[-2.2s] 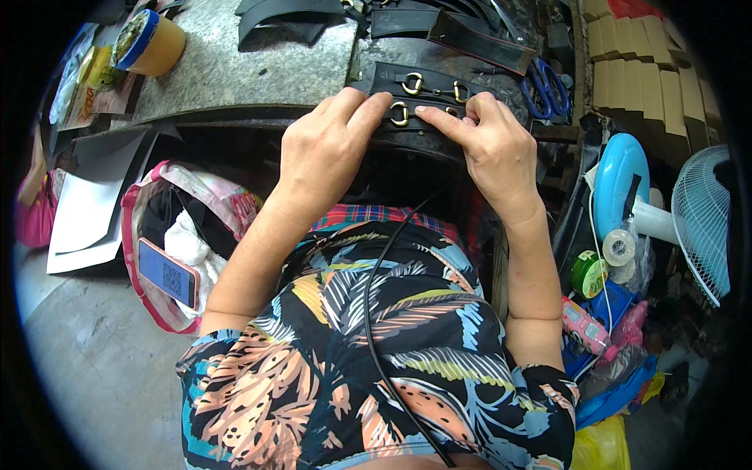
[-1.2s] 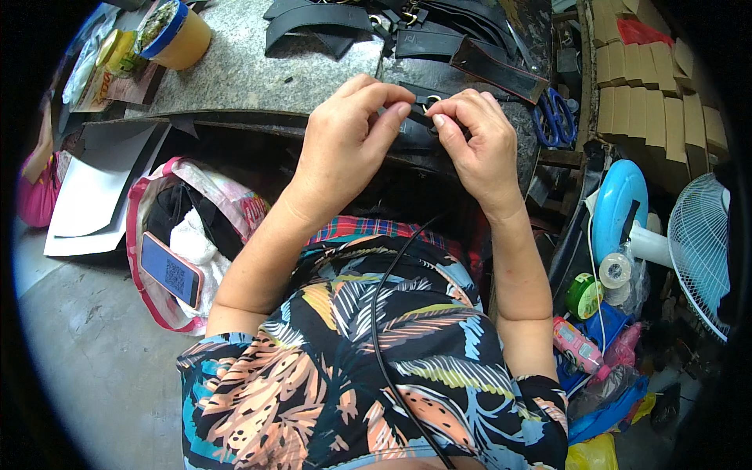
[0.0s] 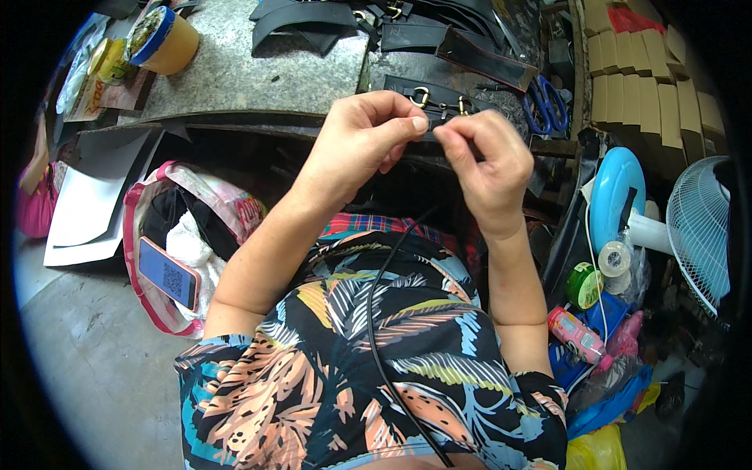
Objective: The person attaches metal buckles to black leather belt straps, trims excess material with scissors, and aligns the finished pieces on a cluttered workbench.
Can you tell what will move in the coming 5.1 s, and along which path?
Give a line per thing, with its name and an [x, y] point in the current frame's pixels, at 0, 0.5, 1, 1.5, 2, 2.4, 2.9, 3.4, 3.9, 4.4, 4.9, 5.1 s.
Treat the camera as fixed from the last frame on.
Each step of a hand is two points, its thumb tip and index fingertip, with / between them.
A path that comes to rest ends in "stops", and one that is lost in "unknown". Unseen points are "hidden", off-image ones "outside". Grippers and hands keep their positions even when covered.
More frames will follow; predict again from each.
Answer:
blue-handled scissors: [538, 92] [538, 92] [535, 80] [565, 106] [468, 207] [466, 206] [553, 78] [536, 69] stops
gold horsebit buckle with thin black straps: [430, 134] [447, 130] hidden hidden hidden hidden [429, 119] [422, 114] [426, 101] [447, 101] [436, 102] [411, 103]
left hand: [424, 121]/[424, 125] [444, 130]/[445, 136] [418, 100]/[424, 106] [414, 100]/[417, 95] [414, 102]/[419, 99] [415, 108]/[421, 104] [388, 115]/[392, 116] [351, 111]/[349, 106] [409, 157]/[434, 138] [443, 110]/[450, 89] [421, 103]/[426, 101] [428, 102]/[423, 101]
right hand: [431, 131]/[448, 131] [452, 132]/[453, 137] [542, 106]/[556, 97] [556, 137]/[554, 118] [510, 256]/[454, 247] [460, 242]/[462, 249] [545, 89]/[564, 104] [492, 107]/[502, 96] [472, 109]/[478, 105] [474, 95]/[462, 96] [454, 96]/[448, 96] [452, 94]/[444, 93]

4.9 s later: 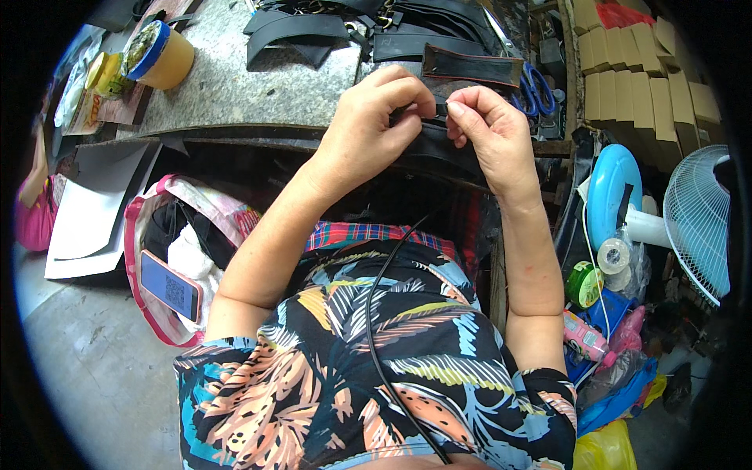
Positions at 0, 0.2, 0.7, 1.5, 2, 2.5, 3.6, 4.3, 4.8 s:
blue-handled scissors: [526, 73] [526, 73] [526, 73] [526, 73] [526, 73] [526, 73] [488, 144] [483, 151] [564, 84]
gold horsebit buckle with thin black straps: [430, 110] [405, 112] [421, 102] [423, 105] [439, 102] [436, 97] [417, 64] [417, 68] [419, 82]
left hand: [415, 112]/[420, 110] [422, 111]/[416, 109] [414, 101]/[408, 95] [413, 108]/[417, 99] [424, 100]/[430, 86] [426, 96]/[424, 87] [411, 65]/[411, 68] [416, 74]/[415, 72] [415, 86]/[416, 78]
right hand: [447, 104]/[441, 103] [445, 101]/[437, 101] [430, 100]/[424, 98] [431, 102]/[427, 101] [440, 102]/[441, 97] [438, 98]/[447, 91] [480, 185]/[515, 161] [468, 188]/[503, 173] [544, 94]/[556, 109]

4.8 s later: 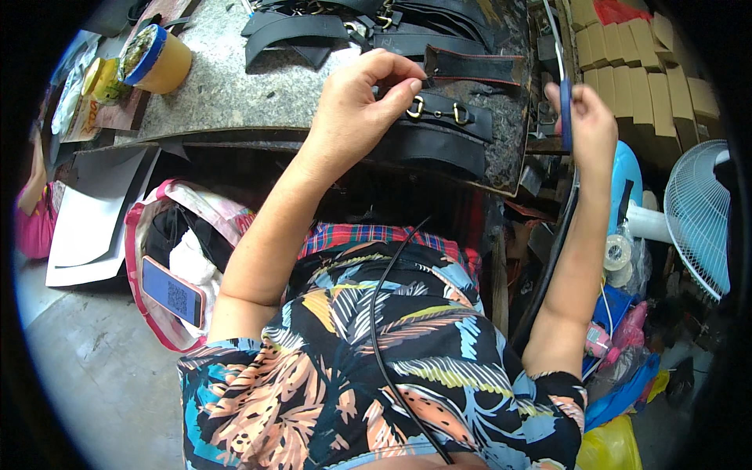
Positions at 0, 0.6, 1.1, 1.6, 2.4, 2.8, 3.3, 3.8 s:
blue-handled scissors: [564, 82] [533, 61] stops
gold horsebit buckle with thin black straps: [421, 82] [422, 113] [422, 136] [442, 145] [439, 147] [438, 141] [433, 148] [426, 151]
left hand: [416, 87]/[417, 78] [436, 163]/[454, 148] [394, 154]/[406, 133] [390, 154]/[402, 123] [404, 153]/[406, 132] [424, 159]/[423, 137] [410, 159]/[415, 138] [399, 156]/[400, 130]
right hand: [544, 92]/[556, 108] [496, 120]/[499, 136] [476, 148]/[483, 152] [490, 157]/[503, 160] [475, 161]/[485, 151] [474, 149]/[481, 151] [476, 155]/[491, 151] [479, 161]/[481, 150]

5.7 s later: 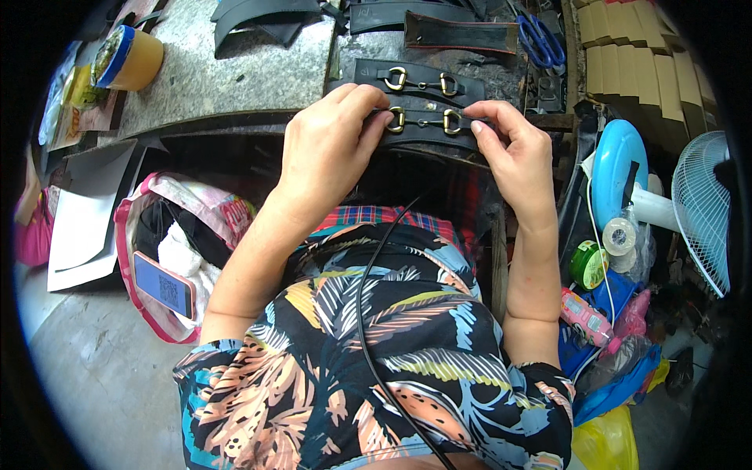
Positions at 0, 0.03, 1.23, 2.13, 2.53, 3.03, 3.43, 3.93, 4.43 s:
gold horsebit buckle with thin black straps: [423, 122] [423, 122] [441, 124] [413, 118] [392, 125] [394, 122] [396, 125] [407, 108] [413, 110]
wide black leather strip: [422, 126] [422, 126] [431, 118] [431, 118] [431, 118] [380, 113] [383, 114] [399, 110] [405, 112]
left hand: [389, 116]/[380, 106] [388, 116]/[379, 106] [417, 133]/[415, 114] [368, 127]/[371, 107] [365, 128]/[367, 102] [368, 135]/[363, 104] [372, 133]/[367, 103] [393, 105]/[392, 82] [393, 113]/[391, 75]
right hand: [471, 124]/[468, 112] [471, 126]/[469, 113] [470, 111]/[476, 97] [434, 115]/[432, 96] [389, 126]/[394, 118] [396, 120]/[406, 115] [393, 129]/[407, 119] [409, 112]/[421, 102] [415, 114]/[423, 108]

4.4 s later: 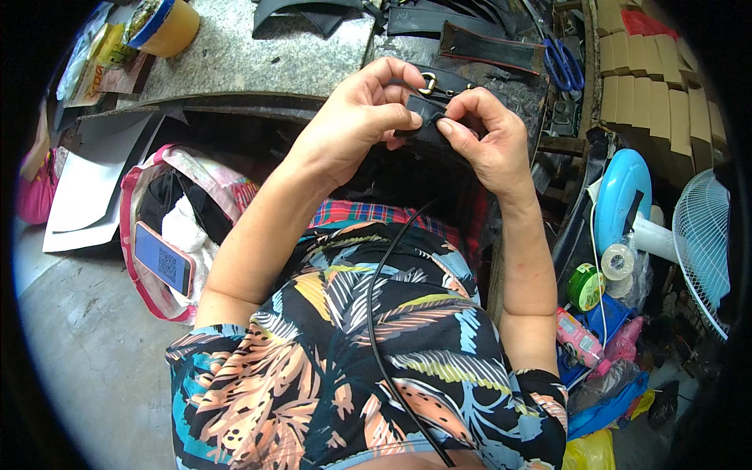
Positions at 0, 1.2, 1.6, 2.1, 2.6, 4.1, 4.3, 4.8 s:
blue-handled scissors: [555, 49] [561, 45] [481, 235] [474, 248] [475, 240] [547, 48] stops
gold horsebit buckle with thin black straps: [438, 119] [466, 80] [466, 80] [466, 80] [466, 80] [466, 80] [466, 80] [455, 62]
wide black leather strip: [430, 120] [445, 121] [448, 133] [455, 140] [454, 140] [427, 133] [418, 133] [424, 122]
rusty rectangular metal cutting die: [491, 48] [491, 48] [491, 48] [491, 48] [491, 48] [491, 48] [491, 48] [482, 36]
left hand: [420, 119]/[421, 83] [412, 125]/[405, 90] [419, 138]/[409, 94] [422, 135]/[416, 105] [418, 126]/[410, 99] [389, 139]/[384, 86] [381, 139]/[376, 87] [389, 114]/[390, 81]
right hand: [438, 124]/[447, 119] [556, 74]/[558, 66] [483, 277]/[476, 267] [476, 289]/[468, 277] [475, 285]/[469, 273] [549, 54]/[565, 61] [542, 46]/[551, 46] [453, 69]/[464, 59]

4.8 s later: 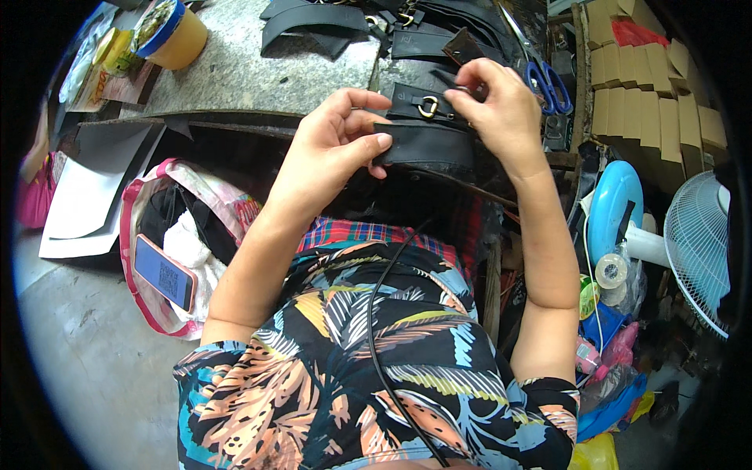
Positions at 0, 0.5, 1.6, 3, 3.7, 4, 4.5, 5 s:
gold horsebit buckle with thin black straps: [454, 86] [441, 143] [431, 154] [455, 163] hidden hidden hidden [445, 156]
wide black leather strip: [424, 145] [431, 142] [452, 134] [437, 139] [449, 143] [446, 147] [433, 155] [435, 128]
rusty rectangular metal cutting die: [479, 59] [491, 74] stops
left hand: [391, 137]/[392, 104] [421, 133]/[421, 110] [423, 143]/[426, 110] [426, 120]/[431, 124] [429, 135]/[426, 127] [434, 133]/[433, 129] [421, 134]/[426, 128] [419, 110]/[426, 112]
right hand: [451, 91]/[461, 81] [452, 150]/[454, 134] [431, 135]/[445, 126] [446, 130]/[440, 115] [451, 141]/[463, 136] [448, 133]/[449, 133] [440, 137]/[446, 135] [446, 129]/[445, 121]

